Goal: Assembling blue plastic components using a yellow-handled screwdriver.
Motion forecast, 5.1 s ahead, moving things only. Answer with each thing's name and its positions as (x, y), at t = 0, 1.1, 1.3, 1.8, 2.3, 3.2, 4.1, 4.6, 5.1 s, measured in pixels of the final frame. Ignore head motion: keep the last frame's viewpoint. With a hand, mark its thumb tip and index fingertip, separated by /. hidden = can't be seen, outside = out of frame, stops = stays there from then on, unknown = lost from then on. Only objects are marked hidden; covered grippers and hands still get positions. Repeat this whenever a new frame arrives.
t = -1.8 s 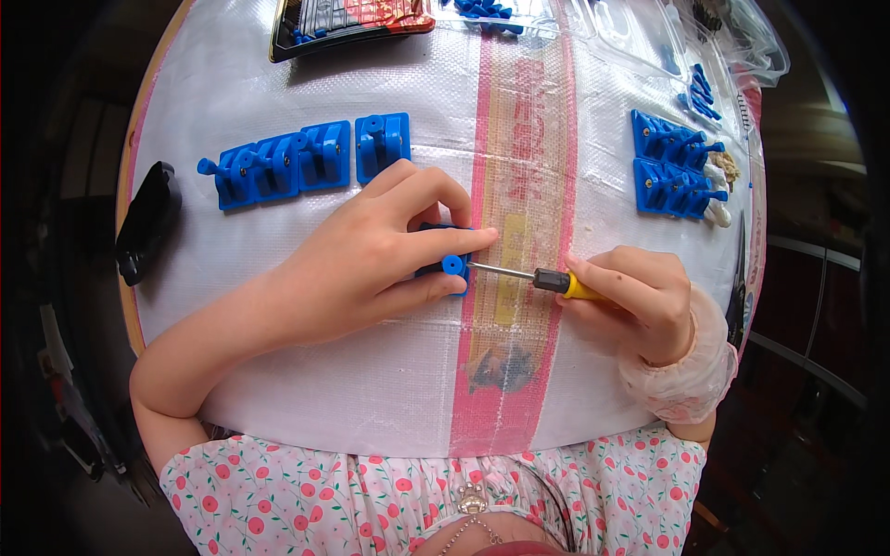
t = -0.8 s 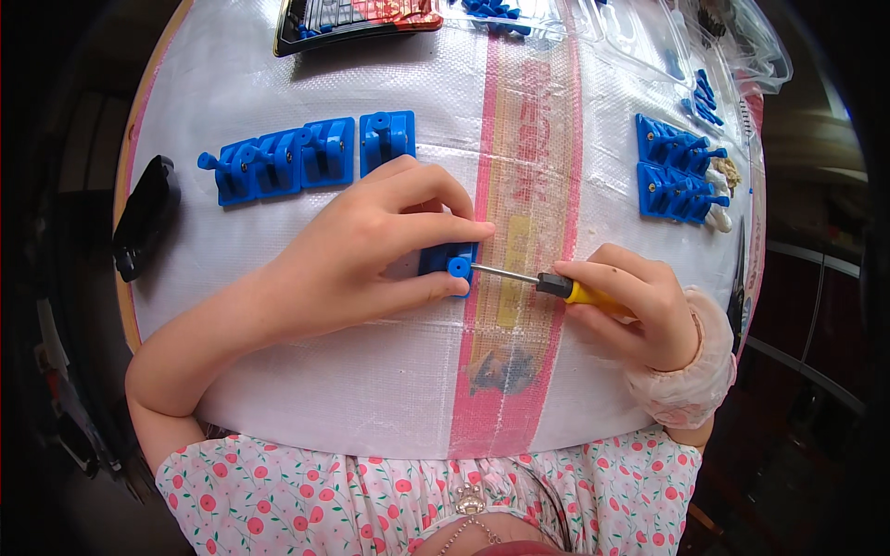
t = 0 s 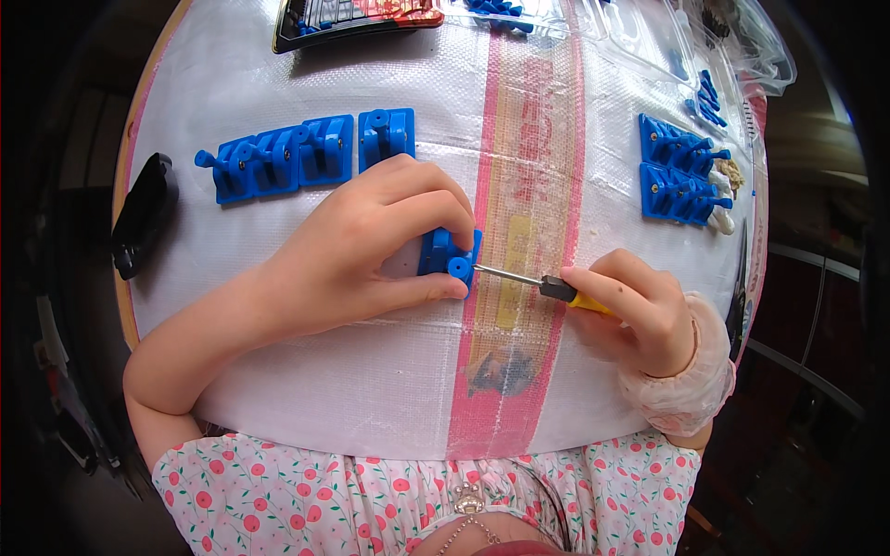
yellow-handled screwdriver: (559, 289) (554, 289) (559, 293) (554, 301) (562, 306) (549, 301) (551, 294) (545, 301) (546, 301)
blue plastic base with lever: (451, 257) (453, 257) (457, 260) (452, 265) (445, 273) (439, 264) (443, 272) (438, 272) (445, 269)
left hand: (449, 293)/(454, 251) (447, 297)/(465, 240) (438, 301)/(459, 245) (420, 283)/(463, 250) (430, 287)/(464, 251) (423, 281)/(447, 254) (429, 290)/(447, 261) (417, 281)/(441, 258) (412, 274)/(434, 263)
right hand: (579, 309)/(564, 272) (580, 303)/(563, 261) (576, 315)/(570, 269) (575, 325)/(574, 287) (579, 333)/(582, 291) (568, 331)/(571, 289) (564, 317)/(577, 293) (560, 318)/(567, 298) (558, 321)/(573, 305)

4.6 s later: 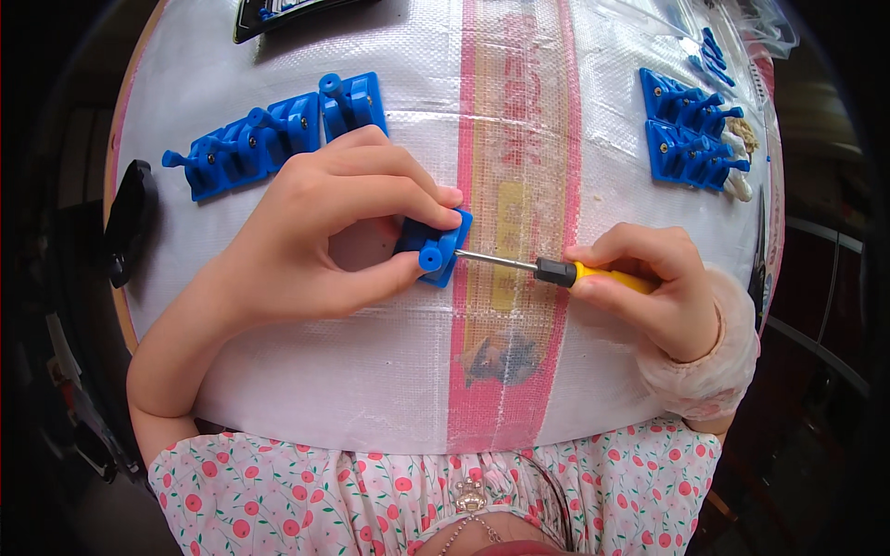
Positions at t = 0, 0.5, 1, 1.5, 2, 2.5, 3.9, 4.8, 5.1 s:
yellow-handled screwdriver: (556, 272) (557, 273) (555, 272) (557, 270) (555, 273) (552, 285) (550, 294) (576, 275) (588, 261)
blue plastic base with lever: (435, 246) (443, 242) (434, 251) (438, 245) (433, 247) (430, 252) (434, 249) (455, 241) (442, 263)
left hand: (413, 258)/(438, 230) (407, 250)/(429, 235) (407, 265)/(407, 254) (405, 257)/(424, 235) (428, 282)/(448, 232) (432, 291)/(437, 247) (436, 291)/(442, 247) (438, 259)/(446, 233) (443, 276)/(463, 247)
right hand: (573, 290)/(580, 269) (572, 294)/(587, 275) (572, 297)/(588, 274) (572, 296)/(588, 274) (572, 299)/(576, 263) (569, 315)/(573, 277) (559, 327)/(547, 289) (583, 298)/(566, 288) (594, 287)/(572, 275)

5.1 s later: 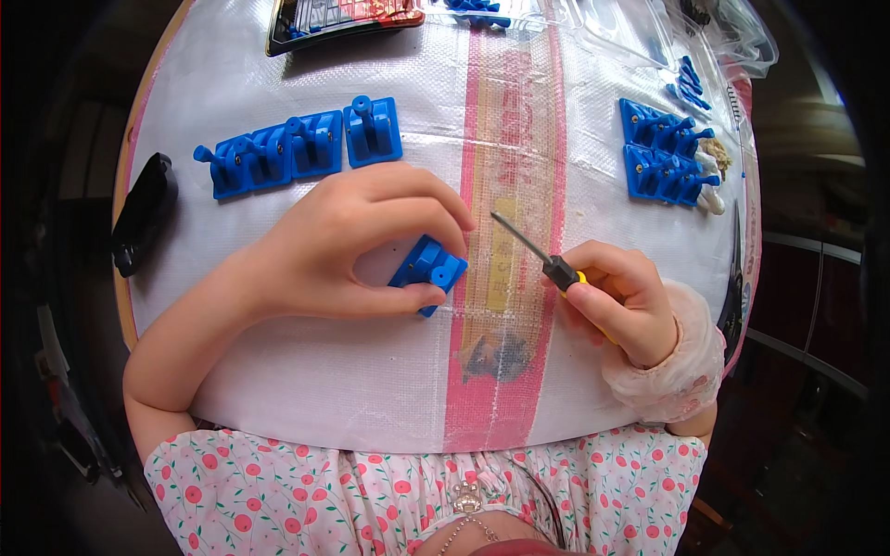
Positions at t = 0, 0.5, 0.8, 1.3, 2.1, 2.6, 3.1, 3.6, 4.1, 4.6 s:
yellow-handled screwdriver: (562, 274) (523, 315) (664, 284) (666, 178) (656, 178) (658, 165) (666, 161) (685, 212) (574, 265) (557, 271)
blue plastic base with lever: (430, 271) (437, 301) (441, 287) (432, 277) (431, 274) (433, 280) (436, 262) (422, 248) (423, 255) (436, 242)
blue plastic base with lever: (642, 172) (642, 172) (642, 172) (628, 174) (617, 171) (618, 174) (626, 170) (629, 178) stops
left hand: (430, 284)/(448, 257) (414, 321)/(433, 293) (416, 317)/(434, 287) (420, 313)/(410, 281) (413, 290)/(409, 270) (418, 290)/(411, 274) (420, 282)/(423, 252) (417, 281)/(433, 227) (416, 283)/(435, 226) (428, 284)/(452, 225)
right hand: (567, 297)/(548, 287) (522, 338)/(527, 302) (606, 257)/(638, 254) (642, 185)/(660, 155) (624, 181)/(635, 168) (627, 176)/(639, 171) (636, 172)/(644, 159) (634, 216)/(653, 178) (583, 292)/(566, 256) (571, 297)/(559, 256)

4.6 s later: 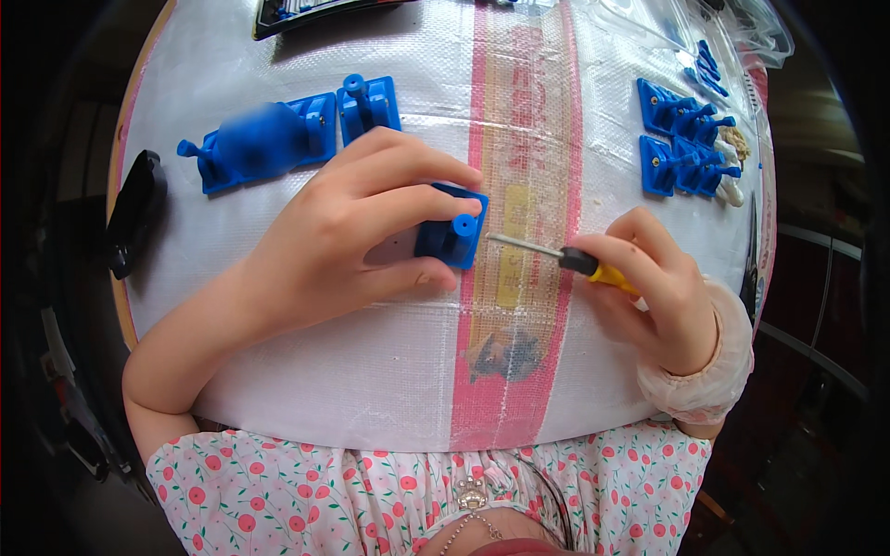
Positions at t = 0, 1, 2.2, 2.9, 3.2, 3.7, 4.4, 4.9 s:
yellow-handled screwdriver: (580, 261) (555, 264) (553, 269) (535, 260) (522, 273) (598, 249) (609, 267) (573, 277)
blue plastic base with lever: (453, 231) (448, 231) (447, 234) (436, 240) (446, 243) (450, 235) (440, 211) (426, 249)
left hand: (443, 276)/(471, 213) (427, 273)/(461, 209) (434, 277)/(458, 212) (430, 244)/(458, 211) (432, 238)/(448, 209) (447, 279)/(478, 203) (405, 210)/(461, 204) (453, 274)/(454, 255)
right hand: (594, 289)/(584, 246) (571, 284)/(569, 236) (559, 281)/(556, 283) (540, 287)/(522, 234) (525, 303)/(506, 243) (619, 268)/(588, 229) (638, 301)/(618, 243) (621, 310)/(586, 258)

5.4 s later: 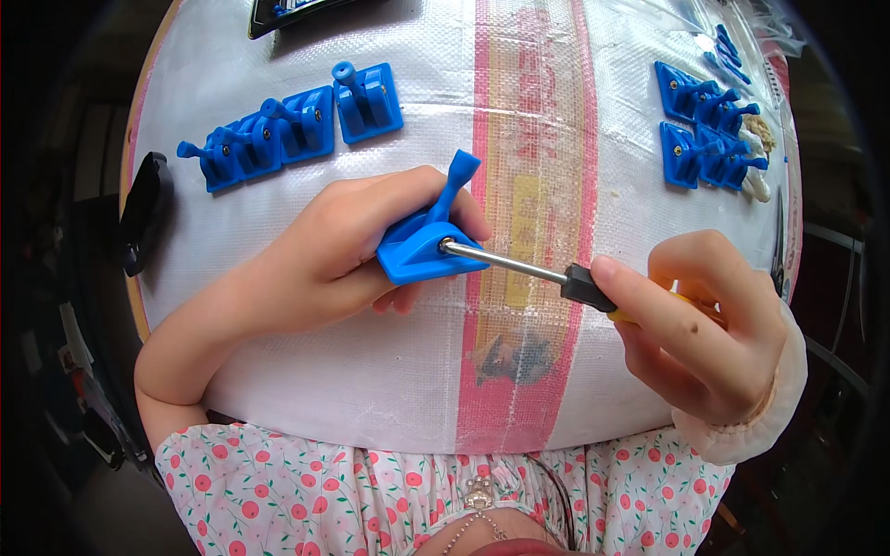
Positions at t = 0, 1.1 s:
yellow-handled screwdriver: (588, 288) (587, 320)
left hand: (441, 263)/(465, 232) (444, 334)/(456, 249)
right hand: (643, 313)/(595, 271) (638, 327)/(580, 326)

